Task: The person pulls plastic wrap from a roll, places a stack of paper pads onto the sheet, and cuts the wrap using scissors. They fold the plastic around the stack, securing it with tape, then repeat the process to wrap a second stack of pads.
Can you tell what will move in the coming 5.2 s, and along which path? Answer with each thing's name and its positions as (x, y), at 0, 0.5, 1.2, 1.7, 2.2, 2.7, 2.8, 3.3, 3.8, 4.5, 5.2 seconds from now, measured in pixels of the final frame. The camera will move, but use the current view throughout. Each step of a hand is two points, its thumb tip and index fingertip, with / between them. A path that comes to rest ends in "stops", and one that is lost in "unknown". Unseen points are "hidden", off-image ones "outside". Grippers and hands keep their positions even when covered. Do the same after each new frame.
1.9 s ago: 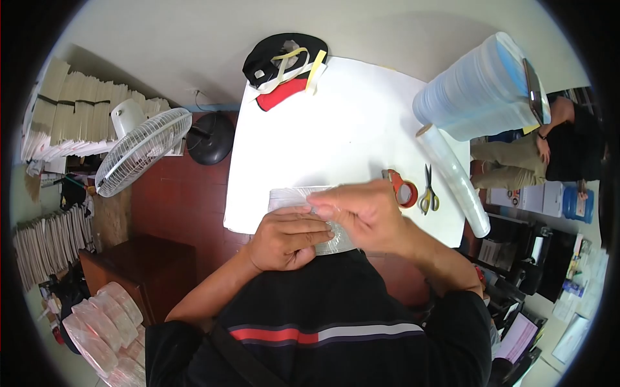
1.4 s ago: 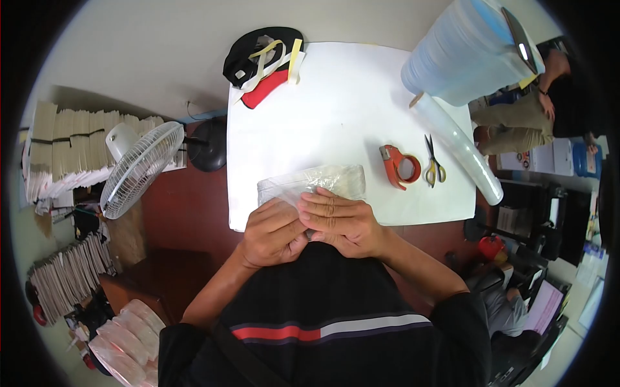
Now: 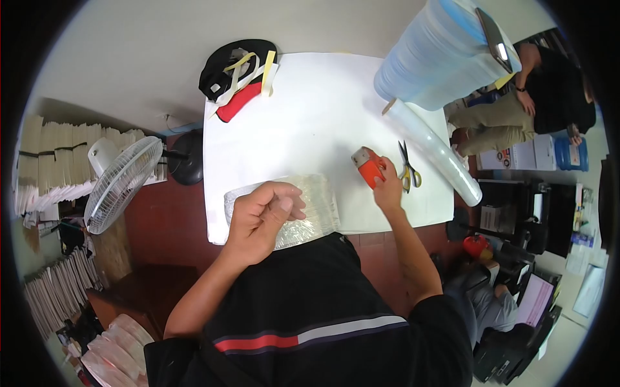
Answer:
orange tape dispenser: (371, 167) (346, 208) (387, 202) (389, 190) (394, 185) (361, 156) (344, 142) (352, 155) (345, 134) (360, 154) (343, 154)
strip of clear tape: hidden hidden (336, 183) (325, 190) (332, 188) (326, 177) (316, 162) (310, 160) (308, 173) (290, 195) (289, 193)
left hand: (287, 201)/(298, 196) (304, 196)/(313, 192) (306, 192)/(307, 193) (285, 190)/(285, 195) (294, 191)/(293, 197) (311, 197)/(310, 195) (306, 188)/(306, 188) (291, 179)/(292, 183) (298, 184)/(296, 190) (273, 192)/(274, 197) (267, 196)/(267, 200)
right hand: (377, 178)/(384, 157) (367, 226)/(361, 189) (394, 224)/(379, 199) (407, 213)/(385, 196) (411, 210)/(392, 194) (367, 176)/(355, 149) (349, 165)/(339, 137) (358, 177)/(345, 147) (356, 157)/(348, 138) (358, 158)/(358, 138) (316, 194)/(311, 189)

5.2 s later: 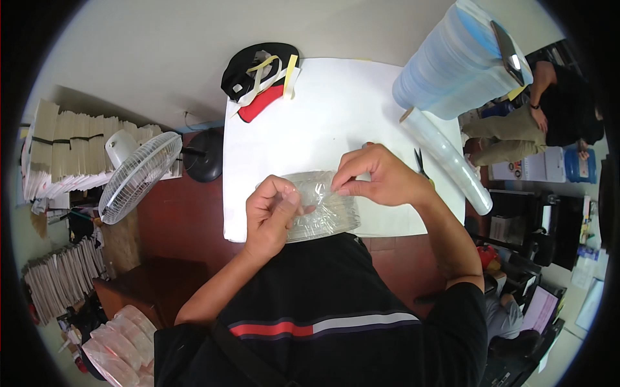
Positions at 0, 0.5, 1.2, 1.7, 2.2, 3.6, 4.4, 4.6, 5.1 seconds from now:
stack of blue and white paper pads: (310, 207) (310, 207) (305, 204) (297, 211) (309, 203) (298, 176) (258, 180) (255, 174) (255, 174)
orange tape dispenser: (370, 148) (370, 148) (370, 148) (370, 148) (370, 148) (370, 148) (370, 148) (370, 148) (406, 110)
yellow-handled scissors: (421, 166) (421, 166) (421, 166) (421, 166) (421, 166) (421, 166) (421, 166) (424, 172) (443, 219)
strip of clear tape: (317, 193) (330, 184) (309, 201) (296, 215) hidden hidden hidden hidden hidden
left hand: (295, 194)/(295, 198) (318, 208)/(298, 177) (301, 246)/(304, 225) (295, 262)/(296, 245) (320, 236)/(293, 172) (267, 161)/(278, 158) (244, 168)/(215, 147) (326, 185)/(331, 146) (375, 133)/(377, 128)
right hand: (342, 194)/(337, 189) (354, 196)/(359, 194) (313, 188)/(320, 191) (297, 218)/(313, 203) (325, 196)/(351, 155) (309, 153)/(328, 127) (391, 176)/(417, 173) (410, 186)/(433, 180) (449, 227)/(450, 214)

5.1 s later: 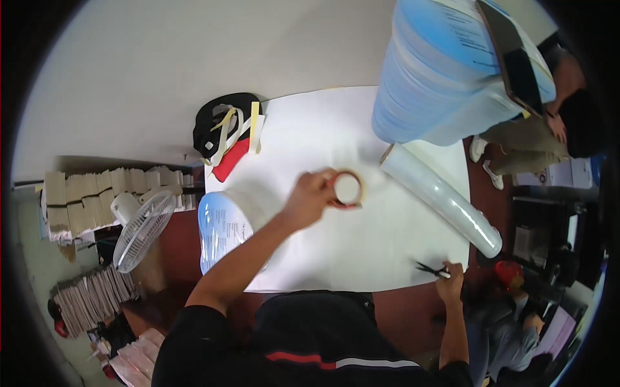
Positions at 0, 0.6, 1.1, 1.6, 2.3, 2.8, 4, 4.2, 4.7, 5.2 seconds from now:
orange tape dispenser: (343, 189) (215, 148) stops
yellow-handled scissors: (435, 271) (256, 166) (257, 157) stops
roll of clear plastic wrap: (443, 198) (443, 198) (441, 198) (403, 207) (374, 219) (373, 220) (372, 202) (372, 194) (379, 172) (389, 180)
left hand: (334, 196)/(336, 190) (216, 158)/(212, 150) (318, 159)/(310, 138) (334, 206)/(316, 171) (314, 230)/(313, 218) (339, 221)/(338, 213) (335, 207)/(327, 202) (312, 211)/(305, 206) (270, 208)/(279, 203) outside
right hand: (443, 278)/(445, 264) (269, 167)/(264, 156) (459, 213)/(479, 213) (481, 236)/(484, 224) (428, 228)/(432, 213) (438, 215)/(439, 214) (461, 210)/(459, 207) (464, 209)/(462, 206) (498, 196)/(495, 192) unknown

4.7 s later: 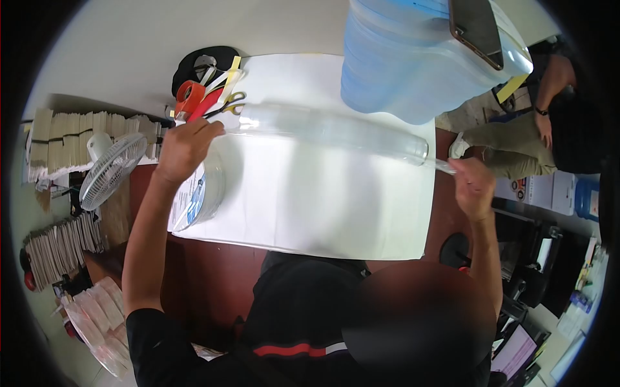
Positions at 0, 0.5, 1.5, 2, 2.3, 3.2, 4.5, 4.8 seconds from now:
stack of blue and white paper pads: (196, 196) (196, 196) (196, 196) (196, 196) (196, 196) (196, 196) (238, 214) (346, 224)
roll of clear plastic wrap: (334, 129) (344, 139) (344, 139) (344, 139) (342, 128) stops

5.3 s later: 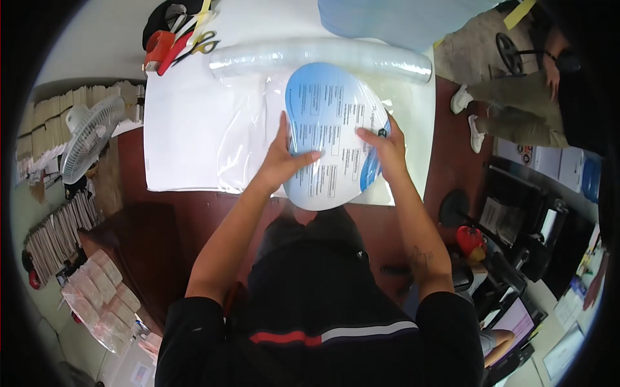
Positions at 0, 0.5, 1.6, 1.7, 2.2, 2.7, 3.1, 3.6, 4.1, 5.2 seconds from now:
roll of clear plastic wrap: (322, 56) (322, 56) (322, 56) (322, 56) (322, 56) (322, 56) (322, 56) (322, 56) (320, 57) (341, 45)
left hand: (319, 153)/(293, 111) (242, 195)/(230, 184) (239, 239)/(240, 245) (234, 244)/(235, 251) (232, 246)/(234, 254) (199, 251)/(204, 261) (219, 159)/(234, 152) (336, 198)/(332, 154) (230, 69)/(208, 66) (200, 44)/(187, 42)
right hand: (362, 131)/(375, 110) (393, 205)/(390, 195) (374, 255)/(372, 255) (391, 267)/(388, 267) (343, 222)/(350, 212) (423, 267)/(419, 274) (420, 170)/(409, 163) (343, 200)/(345, 158) (407, 68)/(417, 63) (485, 73)/(484, 67)

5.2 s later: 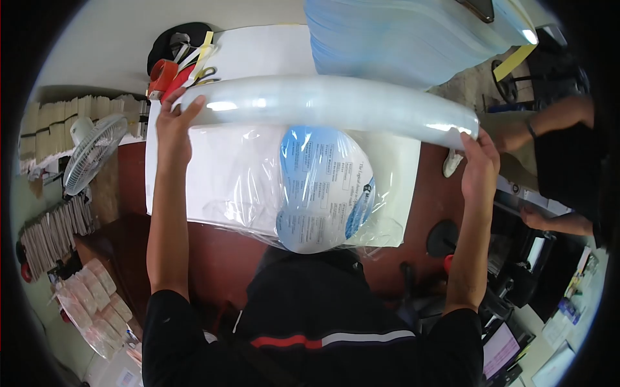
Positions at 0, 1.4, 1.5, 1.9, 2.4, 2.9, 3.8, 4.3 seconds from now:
yellow-handled scissors: (201, 76) (201, 76) (201, 76) (201, 76) (201, 76) (201, 76) (204, 99) (384, 245)
roll of clear plastic wrap: (329, 103) (304, 268) (302, 265) (298, 247) (289, 234) (278, 248) (252, 232) (290, 237)
left hand: (199, 98)/(187, 90) (235, 253)/(218, 234) (234, 249)/(215, 233) (228, 226)/(207, 213) (226, 201)/(207, 185) (220, 205)/(199, 195) (222, 210)/(204, 193) (224, 203)/(207, 200)
right hand: (464, 134)/(465, 125) (375, 281)/(396, 253) (372, 277)/(395, 251) (374, 254)/(399, 235) (362, 258)/(388, 246) (337, 271)/(351, 260) (205, 101)/(208, 92) (381, 277)/(392, 240)

